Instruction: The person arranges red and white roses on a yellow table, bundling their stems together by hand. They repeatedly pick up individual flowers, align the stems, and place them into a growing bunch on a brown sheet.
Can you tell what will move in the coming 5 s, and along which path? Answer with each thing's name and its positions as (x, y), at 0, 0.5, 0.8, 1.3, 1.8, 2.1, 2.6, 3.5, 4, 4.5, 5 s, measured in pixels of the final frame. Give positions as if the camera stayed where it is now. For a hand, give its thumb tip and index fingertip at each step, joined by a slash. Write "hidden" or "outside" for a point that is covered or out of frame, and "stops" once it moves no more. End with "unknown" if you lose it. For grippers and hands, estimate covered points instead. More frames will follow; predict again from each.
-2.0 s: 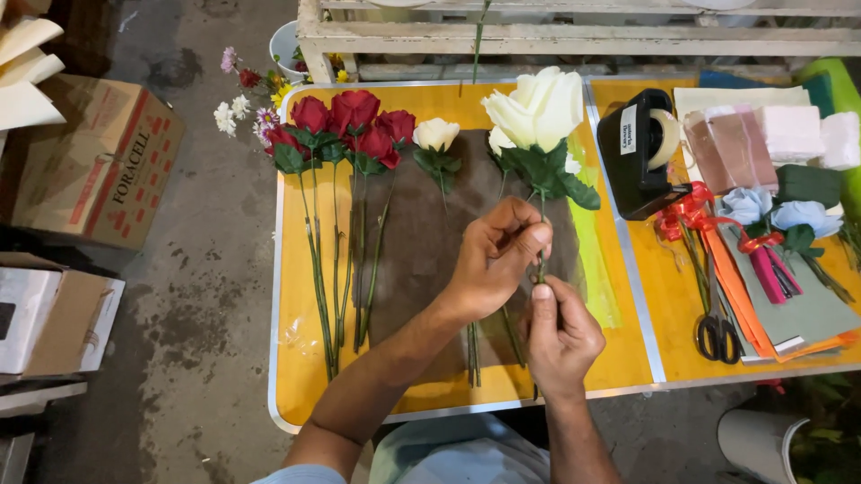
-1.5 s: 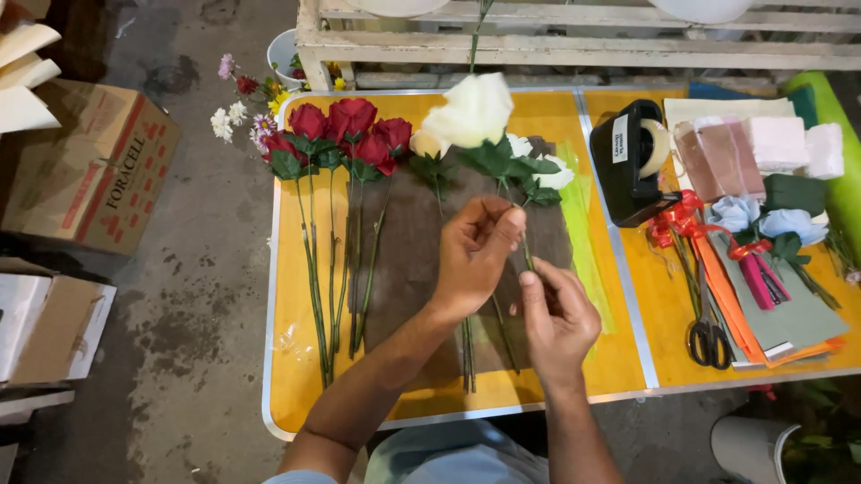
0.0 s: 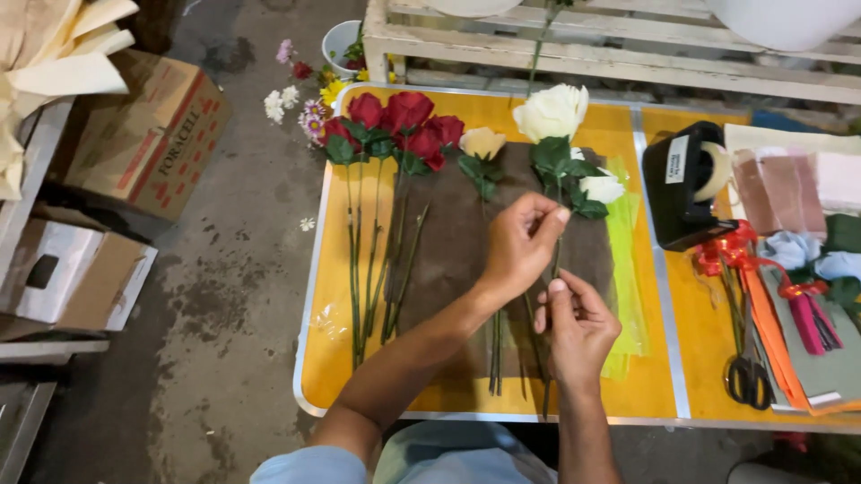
white rose with long stem: (557, 186) (500, 179) (302, 128) (370, 120) (446, 146) (591, 124) stops
white rose with leaves: (595, 198) (595, 198) (595, 198) (595, 198) (595, 198) (595, 198) (589, 193) (519, 204) (504, 206) (520, 210) (522, 211)
green stem stick: (534, 336) (534, 336) (534, 336) (534, 336) (534, 336) (542, 306) (652, 328) (598, 319) (588, 319) (598, 324) (596, 326)
left hand: (562, 213)/(561, 215) (536, 220)/(541, 186) (432, 181)/(435, 151) (430, 188)/(430, 164) (428, 196)/(422, 170) (496, 186)/(491, 173) (569, 221)/(558, 223) (566, 256)/(577, 244) (550, 254)/(560, 248) (565, 259)/(572, 254) (564, 261)/(573, 265)
right hand: (559, 283)/(559, 270) (533, 260)/(526, 251) (584, 276)/(582, 271) (573, 280)/(572, 274) (527, 299)/(535, 289) (538, 306)/(543, 290) (638, 318)/(637, 305) (590, 315)/(573, 309) (577, 319)/(568, 304) (585, 324)/(579, 309) (582, 326)/(580, 313)

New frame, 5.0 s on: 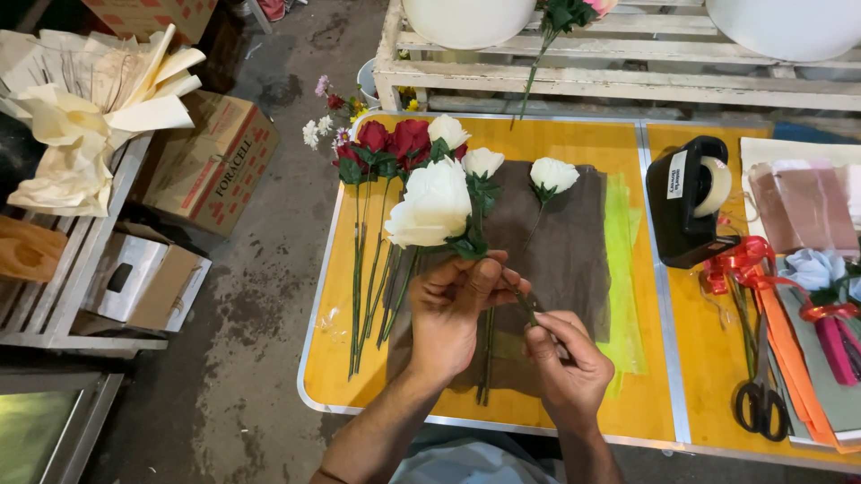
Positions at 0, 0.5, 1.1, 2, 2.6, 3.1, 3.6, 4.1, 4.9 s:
white rose with leaves: (445, 222) (452, 225) (485, 206) (510, 192) (530, 213) (537, 207) (551, 193) (518, 176) (520, 201)
green stem stick: (545, 333) (549, 336) (534, 320) (529, 327) (492, 336) (485, 357) (483, 319) (453, 314) (470, 327)
left hand: (491, 267)/(503, 271) (498, 270)/(509, 271) (509, 256)/(511, 256) (524, 236)/(518, 240) (519, 263)/(530, 275) (521, 264)/(521, 275) (513, 268)/(516, 262) (483, 243)/(485, 244) (490, 258)/(492, 256)
right hand: (532, 333)/(531, 320) (536, 331)/(541, 316) (527, 327)/(530, 310) (533, 303)/(529, 291) (545, 280)/(542, 268) (528, 239)/(525, 245) (524, 226)/(529, 224) (489, 210)/(492, 217) (498, 232)/(505, 237)

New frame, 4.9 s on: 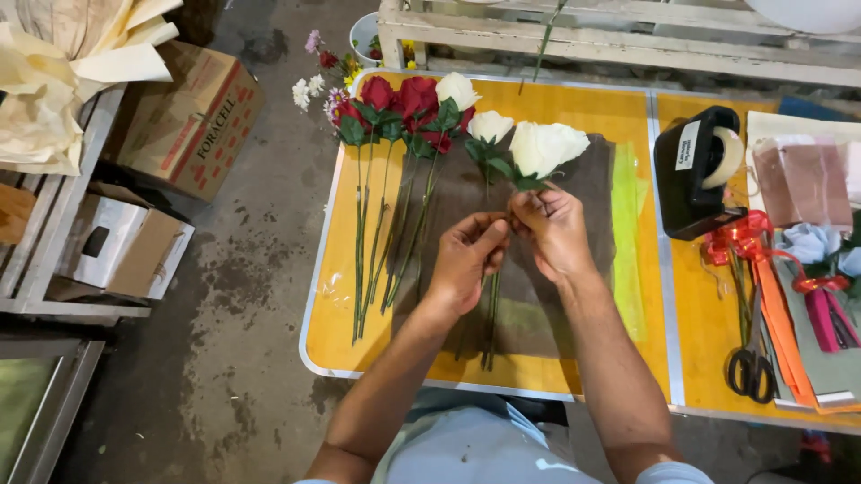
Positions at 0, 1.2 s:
white rose with leaves: (538, 164) (553, 194)
green stem stick: (479, 293) (483, 313)
left hand: (504, 223)/(505, 221) (514, 257)/(513, 248)
right hand: (512, 197)/(519, 202) (530, 218)/(531, 223)

